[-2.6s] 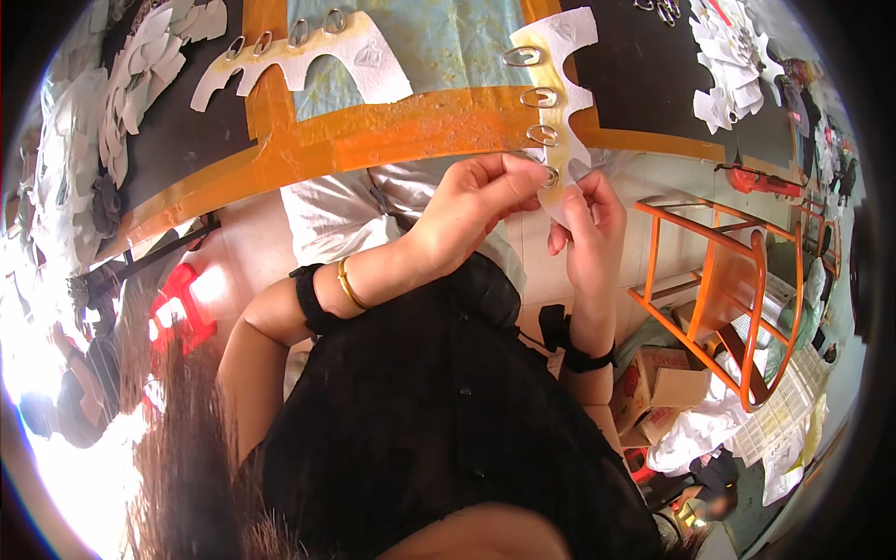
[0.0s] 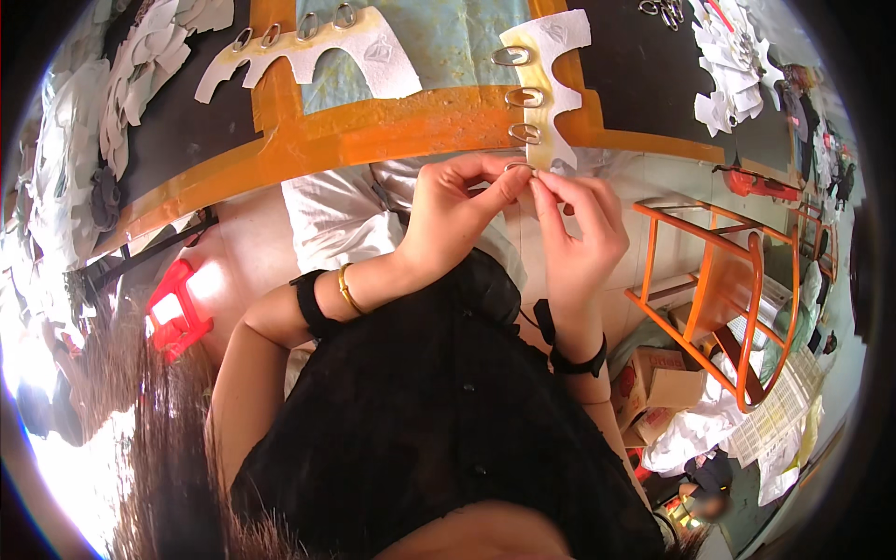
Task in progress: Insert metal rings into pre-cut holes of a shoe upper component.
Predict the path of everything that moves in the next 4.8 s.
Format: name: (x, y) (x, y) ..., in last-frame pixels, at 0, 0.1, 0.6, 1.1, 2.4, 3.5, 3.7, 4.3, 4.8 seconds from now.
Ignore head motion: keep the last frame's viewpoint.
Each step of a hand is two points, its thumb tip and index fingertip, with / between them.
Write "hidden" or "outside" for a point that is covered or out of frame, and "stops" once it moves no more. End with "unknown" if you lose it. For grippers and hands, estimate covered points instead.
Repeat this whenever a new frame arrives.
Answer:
white shoe upper piece with metal rings: (545, 106) (546, 105) (548, 103) (548, 102) (550, 117) (543, 138) (539, 118) outside hidden
left hand: (523, 177)/(528, 173) (523, 175)/(528, 171) (524, 177)/(530, 169) (526, 176)/(531, 168) (520, 185)/(522, 179) (517, 212)/(505, 210) (511, 199)/(500, 191) outside unknown
right hand: (540, 185)/(552, 174) (540, 185)/(553, 173) (542, 183)/(554, 178) (541, 182)/(553, 173) (539, 189)/(547, 185) (527, 210)/(540, 208) (514, 193)/(533, 189) outside unknown

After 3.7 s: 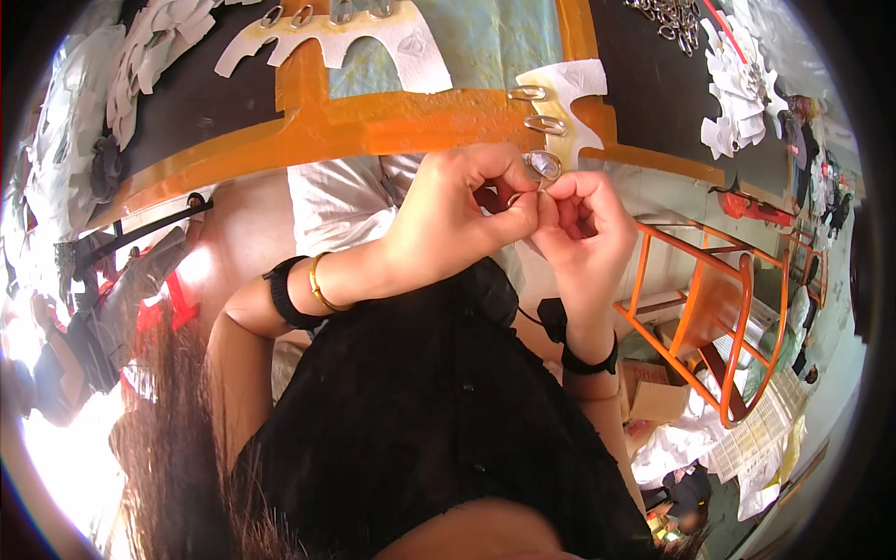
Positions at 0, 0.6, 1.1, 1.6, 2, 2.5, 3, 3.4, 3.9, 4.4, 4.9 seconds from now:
white shoe upper piece with metal rings: (564, 132) outside hidden hidden hidden outside (536, 57) (568, 109) (576, 127) stops
left hand: (531, 207)/(521, 198) outside unknown
right hand: (532, 201)/(552, 198) outside unknown

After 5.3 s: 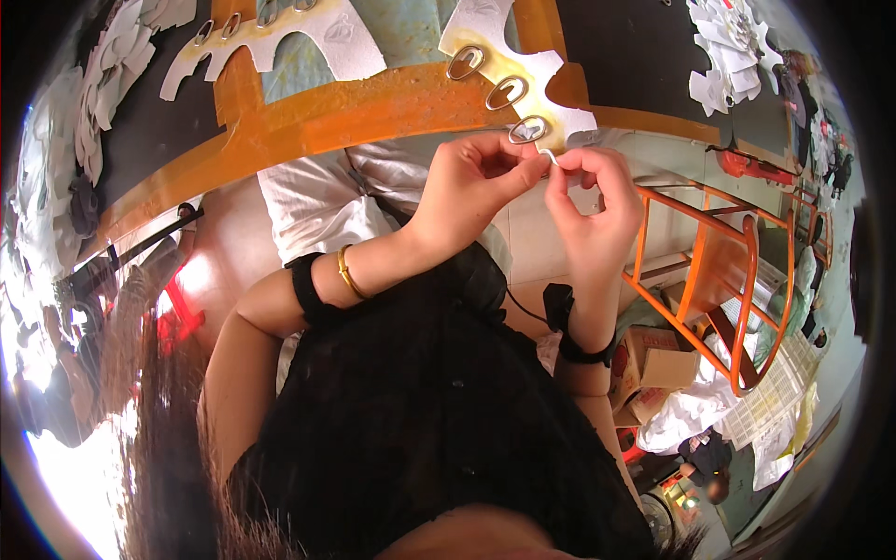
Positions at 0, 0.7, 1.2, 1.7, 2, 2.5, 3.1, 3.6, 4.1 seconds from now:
left hand: (542, 167)/(541, 166) (533, 165)/(533, 165) (564, 162)/(557, 167) (564, 155)/(556, 166) (566, 168)/(557, 164) (551, 173)/(533, 171) (558, 165)/(541, 163) (558, 169)/(530, 168) (566, 171)/(560, 151)
right hand: (556, 170)/(571, 165) (554, 160)/(564, 160) (601, 164)/(611, 172) (567, 175)/(577, 174) (582, 166)/(585, 170) (575, 178)/(583, 180) (570, 180)/(578, 178) (573, 174)/(579, 179) (579, 174)/(586, 167)

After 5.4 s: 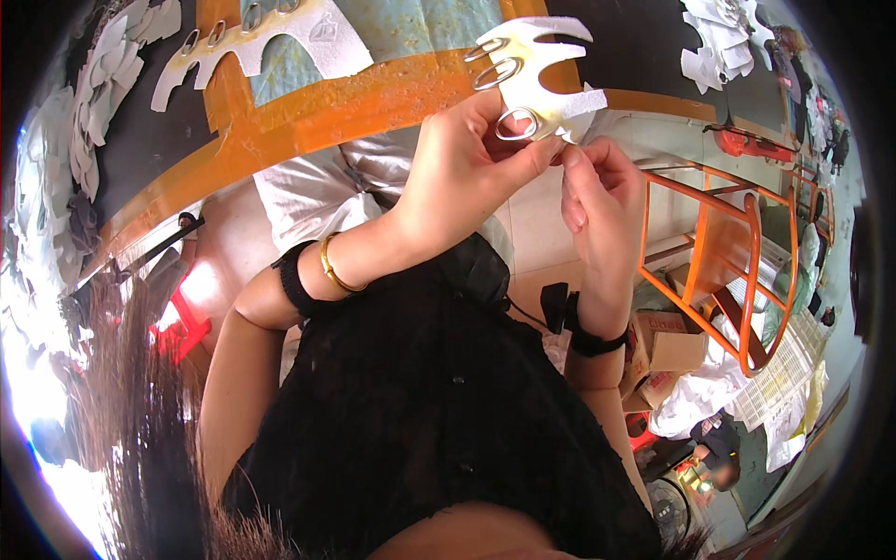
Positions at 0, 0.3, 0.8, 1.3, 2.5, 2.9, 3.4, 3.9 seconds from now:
white shoe upper piece with metal rings: (529, 87) (517, 88) (529, 14) hidden hidden hidden hidden hidden
left hand: (548, 145)/(537, 126) (537, 152)/(516, 140) (528, 71)/(514, 32) unknown
right hand: (567, 151)/(570, 170) (556, 154)/(557, 169) (555, 80)/(547, 73) unknown

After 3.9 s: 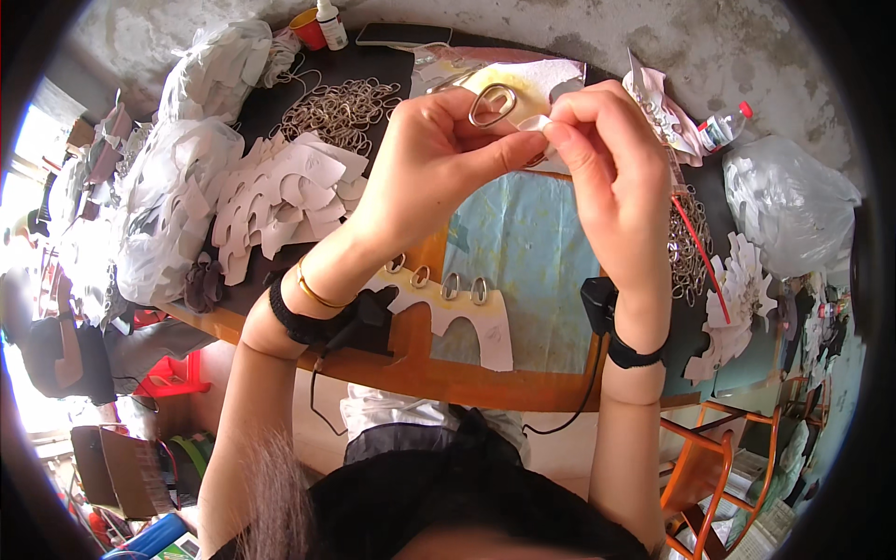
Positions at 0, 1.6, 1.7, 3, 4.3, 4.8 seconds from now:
white shoe upper piece with metal rings: (525, 87) (502, 81) (504, 82) (517, 82) (538, 91) (531, 86)
left hand: (535, 140)/(529, 131) (530, 131)/(522, 109) (529, 129)/(521, 100) (522, 128)/(515, 103) (529, 142)/(519, 114) (520, 128)/(509, 106)
right hand: (556, 126)/(569, 126) (548, 141)/(560, 141) (547, 142)/(559, 141) (576, 114)/(602, 94) (547, 136)/(564, 127) (542, 135)/(552, 125)

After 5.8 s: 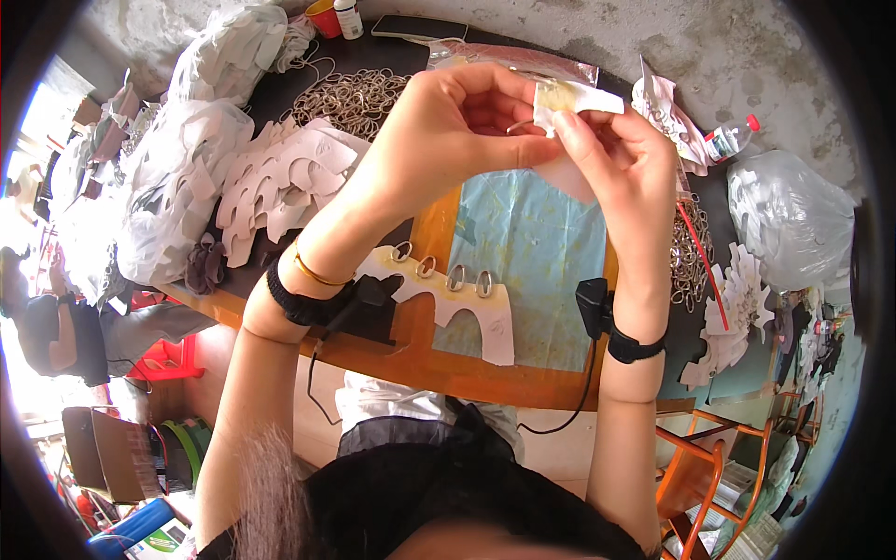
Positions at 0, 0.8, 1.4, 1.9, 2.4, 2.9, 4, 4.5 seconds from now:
white shoe upper piece with metal rings: (566, 101) (564, 98) (552, 87) (564, 95) (580, 104) (607, 210) (560, 381) (562, 371)
left hand: (540, 146)/(539, 106) (540, 138)/(539, 104) (538, 125)/(537, 84) (543, 117)/(561, 92) (560, 186)/(561, 93) (572, 242)/(592, 204) (541, 396)/(545, 401) (549, 391)/(551, 397)
right hand: (561, 122)/(555, 116) (567, 113)/(554, 112) (597, 106)/(552, 100) (572, 120)/(554, 107) (606, 103)/(584, 109) (619, 208)/(608, 214) (576, 390)/(586, 386) (556, 400)/(565, 404)

